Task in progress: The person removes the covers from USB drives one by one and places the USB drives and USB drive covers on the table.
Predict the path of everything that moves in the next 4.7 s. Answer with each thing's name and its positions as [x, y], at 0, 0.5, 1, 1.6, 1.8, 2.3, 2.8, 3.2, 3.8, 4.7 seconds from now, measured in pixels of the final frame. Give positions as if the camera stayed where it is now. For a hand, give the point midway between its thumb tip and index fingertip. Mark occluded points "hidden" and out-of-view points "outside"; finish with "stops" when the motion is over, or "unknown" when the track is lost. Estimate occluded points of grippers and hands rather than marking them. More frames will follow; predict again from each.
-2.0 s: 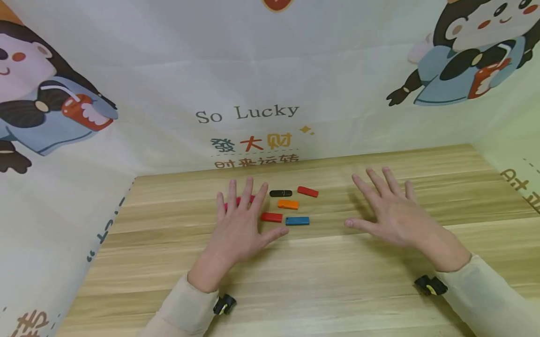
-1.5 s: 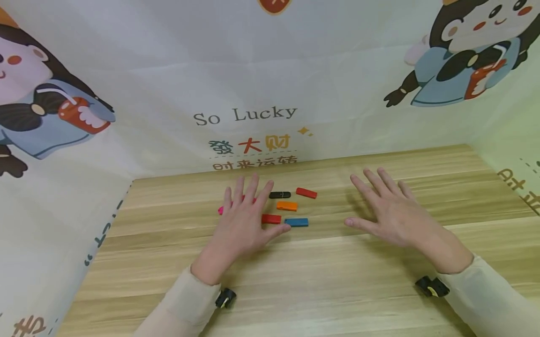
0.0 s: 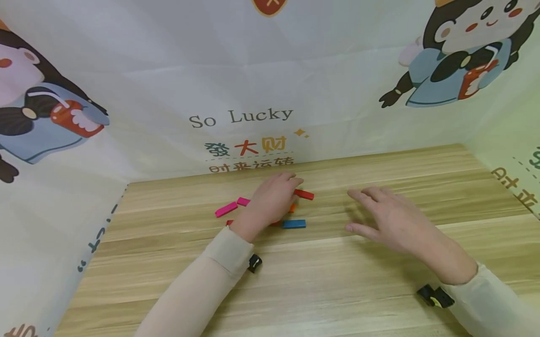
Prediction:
left hand: [292, 186] [292, 193] [293, 192] [294, 193] [293, 192] [287, 196] [286, 196] [288, 199] [292, 198] [293, 199]
right hand: [336, 205] [335, 208] [334, 210] [331, 205] [327, 203] [317, 198] [307, 195] [300, 195] [296, 198] [295, 199]

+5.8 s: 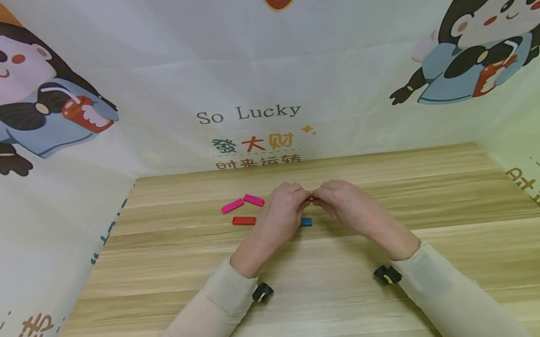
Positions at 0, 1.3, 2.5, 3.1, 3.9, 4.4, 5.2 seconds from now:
red USB drive cover: [314, 199] [314, 199] [314, 201] [314, 200] [316, 199] [323, 197] [338, 198]
right hand: [302, 198] [302, 198] [302, 199] [303, 198] [304, 199] [310, 198] [325, 200]

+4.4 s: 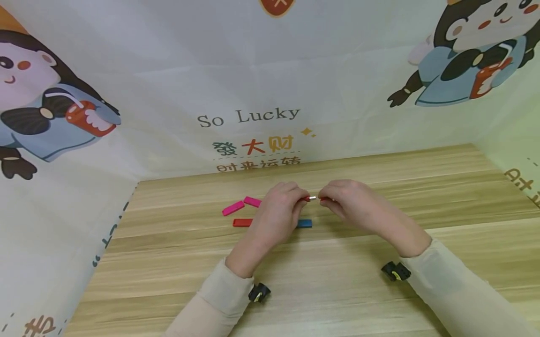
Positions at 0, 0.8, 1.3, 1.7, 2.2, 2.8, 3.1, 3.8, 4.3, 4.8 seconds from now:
red USB drive: [306, 199] [309, 192] [313, 186] [318, 182] [325, 180] [330, 183] stops
red USB drive cover: [322, 198] [337, 199] [349, 198] [352, 199] [355, 200] [359, 202] [359, 203] [359, 203] [354, 197] [347, 192]
left hand: [300, 197] [302, 193] [307, 186] [311, 182] [316, 179] [317, 180] [317, 182] [317, 181] [313, 178] [304, 179]
right hand: [310, 200] [325, 202] [334, 202] [338, 201] [342, 201] [346, 203] [347, 204] [347, 203] [342, 196] [337, 190]

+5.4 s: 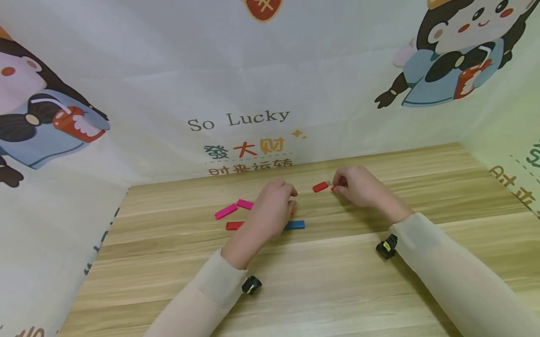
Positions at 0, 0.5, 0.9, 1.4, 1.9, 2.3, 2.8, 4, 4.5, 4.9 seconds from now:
blue USB drive: [292, 225] [292, 225] [292, 225] [292, 225] [292, 225] [292, 225] [295, 224] [295, 222] [294, 216] [293, 211]
blue USB drive cover: [301, 225] [301, 225] [301, 225] [301, 225] [301, 225] [301, 225] [302, 224] [302, 222] [302, 215] [303, 210]
left hand: [287, 197] [283, 207] [283, 209] [284, 211] [284, 212] [285, 213] [287, 214] [286, 220] [287, 214] [286, 210]
right hand: [324, 187] [321, 187] [321, 186] [321, 186] [325, 183] [326, 184] [327, 193] [327, 204] [316, 203] [308, 202]

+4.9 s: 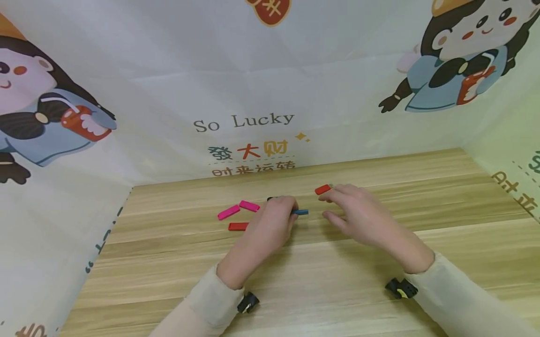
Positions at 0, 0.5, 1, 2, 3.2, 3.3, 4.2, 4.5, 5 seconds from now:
blue USB drive: [297, 213] [300, 205] stops
blue USB drive cover: [305, 212] [307, 204] [308, 199] [310, 201] [308, 202] [308, 202] [312, 200] [316, 200] [324, 199]
left hand: [289, 212] [291, 204] [292, 199] stops
right hand: [311, 204] [301, 201] [296, 199] [298, 201] [297, 201] [297, 201] [299, 201] [302, 201] [310, 198]

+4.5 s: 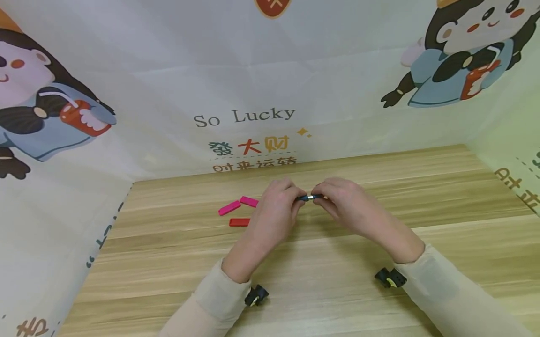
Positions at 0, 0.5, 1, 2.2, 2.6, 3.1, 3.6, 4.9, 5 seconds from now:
blue USB drive: [303, 198] [304, 198] [307, 197] [329, 189] [335, 189] [339, 192] stops
blue USB drive cover: [317, 197] [326, 196] [339, 195] [359, 199] [360, 200] [361, 202] [362, 201] [357, 198] [358, 198]
left hand: [297, 197] [296, 197] [299, 195] [318, 187] [323, 187] [327, 190] [329, 192] [326, 189] [325, 187]
right hand: [303, 197] [311, 194] [326, 195] [346, 199] [347, 200] [347, 202] [348, 202] [344, 199] [344, 198]

